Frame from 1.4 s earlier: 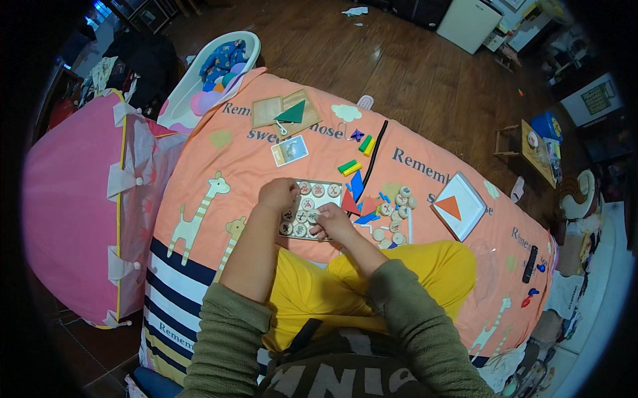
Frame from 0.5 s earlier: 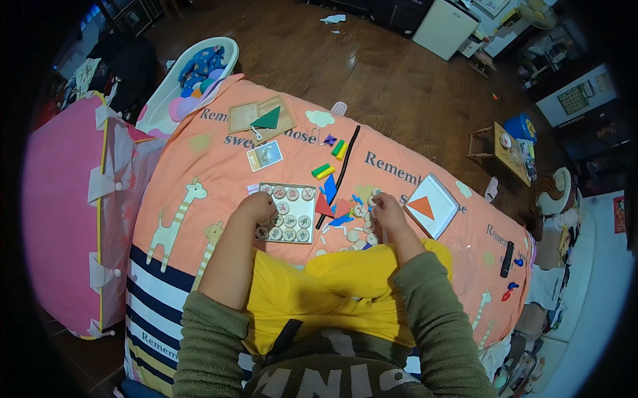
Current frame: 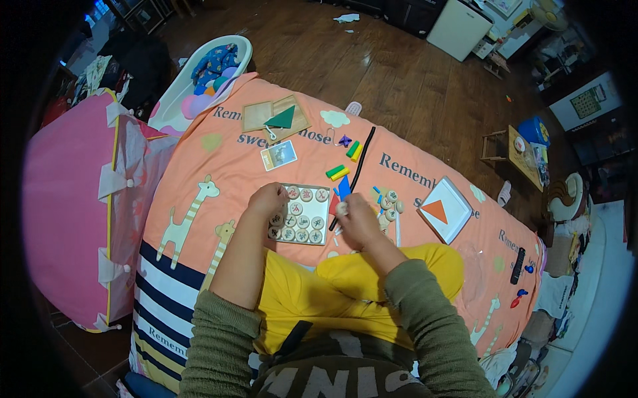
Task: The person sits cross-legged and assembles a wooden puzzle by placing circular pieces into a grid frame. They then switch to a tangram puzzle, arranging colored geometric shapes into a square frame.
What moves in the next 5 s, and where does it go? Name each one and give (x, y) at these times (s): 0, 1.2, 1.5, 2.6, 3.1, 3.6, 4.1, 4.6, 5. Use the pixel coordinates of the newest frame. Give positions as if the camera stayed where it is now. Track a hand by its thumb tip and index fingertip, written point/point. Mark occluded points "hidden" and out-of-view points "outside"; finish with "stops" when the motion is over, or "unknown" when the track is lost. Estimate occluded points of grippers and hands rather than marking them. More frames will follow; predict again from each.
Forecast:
round wooden chess piece: hidden hidden (377, 199) (306, 207) hidden hidden hidden hidden hidden
round wooden chess piece: hidden hidden hidden (398, 201) (365, 208) (349, 224) (292, 217) hidden hidden
round wooden chess piece: hidden hidden hidden hidden (366, 225) (355, 238) (363, 220) (356, 215) (333, 221)
left hand: (286, 195)/(284, 196) (307, 201)/(308, 196) (291, 196)/(292, 194) (305, 212)/(304, 212) (347, 220)/(356, 195) (348, 230)/(357, 217) (288, 217)/(289, 210) (301, 207)/(297, 208) (330, 213)/(331, 217)
right hand: (340, 212)/(345, 202) (381, 207)/(387, 191) (374, 203)/(384, 194) (398, 209)/(400, 193) (371, 213)/(359, 201) (357, 226)/(345, 225) (368, 206)/(360, 204) (354, 217)/(356, 203) (331, 227)/(335, 202)

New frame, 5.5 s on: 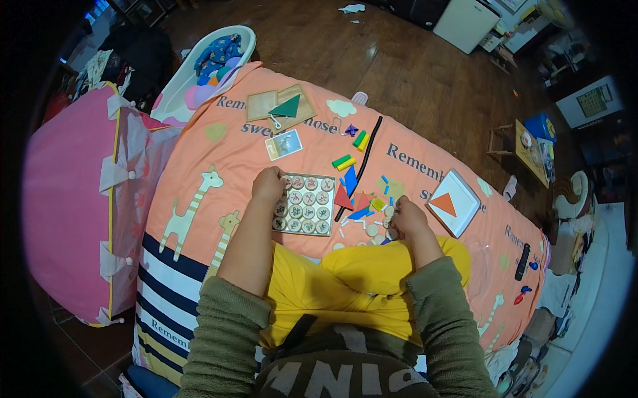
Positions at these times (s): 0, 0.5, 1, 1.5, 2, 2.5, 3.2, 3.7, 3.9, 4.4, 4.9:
round wooden chess piece: hidden hidden (364, 234) (366, 207) (343, 202) (296, 183) hidden hidden hidden hidden hidden
round wooden chess piece: hidden hidden hidden hidden hidden hidden (355, 205) (315, 186) hidden hidden hidden
round wooden chess piece: hidden hidden hidden hidden hidden hidden hidden (388, 211) (386, 210) (377, 190) (358, 200)
left hand: (284, 182)/(282, 181) (287, 185)/(282, 186) (327, 206)/(323, 207) (347, 215)/(355, 199) (342, 201)/(341, 197) (291, 181)/(290, 177) (347, 199)/(350, 205) (314, 189)/(310, 182) (309, 187)/(307, 181) (322, 180)/(323, 176) (351, 194)/(355, 197)
right hand: (396, 217)/(400, 206) (372, 231)/(376, 220) (364, 231)/(372, 223) (369, 202)/(360, 206) (360, 203)/(355, 217) (363, 249)/(367, 242) (357, 210)/(352, 198) (391, 215)/(399, 203) (388, 212)/(398, 200) (379, 196)/(376, 190) (364, 202)/(359, 190)

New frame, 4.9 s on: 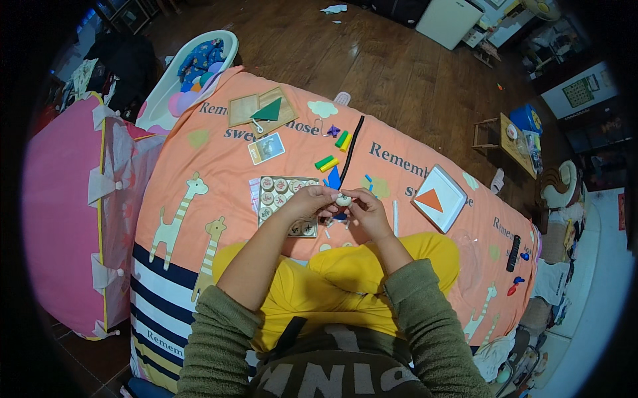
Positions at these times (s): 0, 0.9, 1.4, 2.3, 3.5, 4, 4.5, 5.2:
round wooden chess piece: (343, 200) (292, 201) hidden hidden hidden hidden hidden hidden
round wooden chess piece: hidden hidden (367, 215) (302, 193) hidden hidden hidden hidden
round wooden chess piece: hidden hidden hidden hidden (373, 208) (358, 210) (280, 176) hidden
round wooden chess piece: hidden hidden hidden hidden hidden (358, 230) (355, 218) (350, 215)
left hand: (335, 195)/(339, 197) (286, 213)/(290, 208) (313, 205)/(317, 200) (300, 193)/(293, 189) (310, 197)/(309, 193) (346, 214)/(352, 201) (280, 177)/(275, 176) (288, 188)/(279, 183)
right hand: (349, 202)/(343, 190) (370, 239)/(377, 224) (356, 218)/(359, 211) (371, 208)/(374, 203) (368, 215)/(380, 206) (361, 218)/(351, 210) (358, 205)/(354, 212) (360, 206)/(352, 212)

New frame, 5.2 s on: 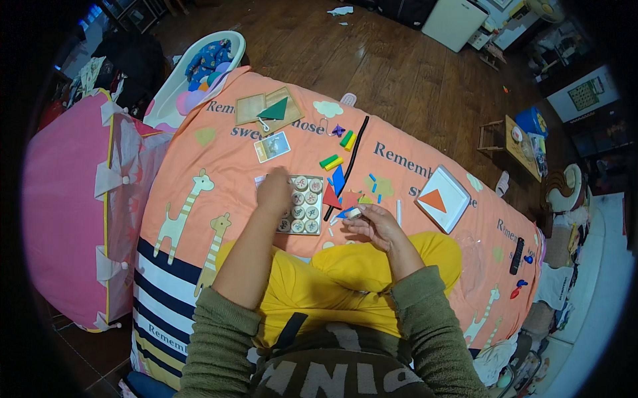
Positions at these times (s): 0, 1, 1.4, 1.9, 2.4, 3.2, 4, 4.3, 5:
round wooden chess piece: hidden hidden hidden hidden hidden hidden (337, 204) (300, 179) hidden
left hand: (292, 186)/(284, 181) (279, 195)/(277, 191) (296, 191)/(292, 189) (300, 188)/(299, 186) (335, 210)/(332, 214) (291, 197)/(289, 193) (334, 200)/(337, 199) (304, 180)/(304, 176) (307, 202)/(307, 198)
right hand: (363, 204)/(355, 210) (375, 234)/(382, 227) (359, 246)/(368, 238) (334, 241)/(345, 235) (343, 206)/(338, 212) (321, 251)/(335, 244) (345, 217)/(347, 200) (354, 213)/(352, 201) (396, 224)/(404, 224)

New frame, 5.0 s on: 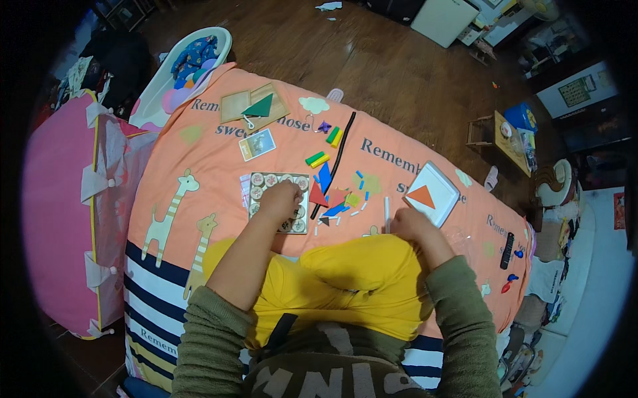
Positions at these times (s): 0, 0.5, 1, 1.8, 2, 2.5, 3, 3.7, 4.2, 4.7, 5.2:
folded plastic chessboard sheet: (245, 189) (245, 189) (245, 189) (245, 189) (245, 189) (245, 189) (245, 189) (245, 189) (247, 187) (251, 198) (292, 200)
round wooden chess piece: hidden hidden (349, 235) (326, 214) (308, 197) (298, 197) (298, 196) (298, 196) (298, 196) (298, 196) hidden
left hand: (297, 199)/(297, 195) (251, 156)/(252, 151) (292, 176)/(294, 170) (282, 176)/(283, 172) (273, 177)/(274, 173) (281, 193)/(279, 187) (253, 174)/(251, 171) (219, 180)/(221, 181) (254, 187)/(254, 188) (250, 191)/(254, 188) (288, 191)/(288, 184)
right hand: (388, 222)/(396, 221) (353, 245)/(355, 241) (345, 229)/(345, 222) (321, 219)/(330, 209) (305, 204)/(316, 194) (314, 199)/(309, 192) (303, 216)/(299, 205) (321, 216)/(322, 209) (338, 224)/(334, 222) (327, 226)/(323, 224) (338, 227)/(335, 222)

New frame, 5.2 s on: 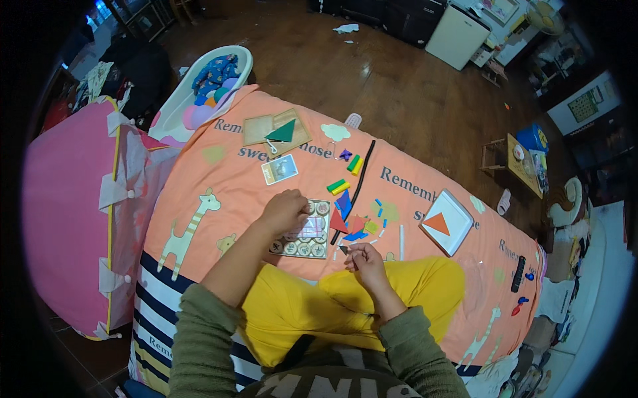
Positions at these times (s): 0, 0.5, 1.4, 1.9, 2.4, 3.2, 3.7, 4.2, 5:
square box base with chess pieces: (301, 230) (301, 230) (301, 230) (301, 230) (301, 230) (291, 244) (285, 253) (224, 200) hidden
Chinese chess box lid: (447, 222) (449, 214) (389, 224) (308, 212) (295, 226) (296, 230) (291, 224) (209, 193) (195, 194)
orange tangram triangle: (437, 223) (435, 218) (397, 219) (364, 219) (364, 219) (364, 219) (364, 219) (364, 219) (365, 206)
left hand: (304, 218)/(304, 211) (286, 219)/(286, 217) (262, 221)/(263, 222) (272, 211)/(279, 215) (274, 231)/(271, 231) (272, 244)/(266, 244) (269, 219)/(273, 221) (206, 205)/(210, 204) (246, 144)/(227, 144)
right hand: (352, 253)/(349, 248) (432, 236)/(434, 237) (410, 213)/(408, 205) (346, 204)/(339, 204) (323, 223)/(322, 225) (314, 241)/(324, 232) (311, 234)/(309, 233) (377, 230)/(373, 220) (379, 232)/(376, 229)

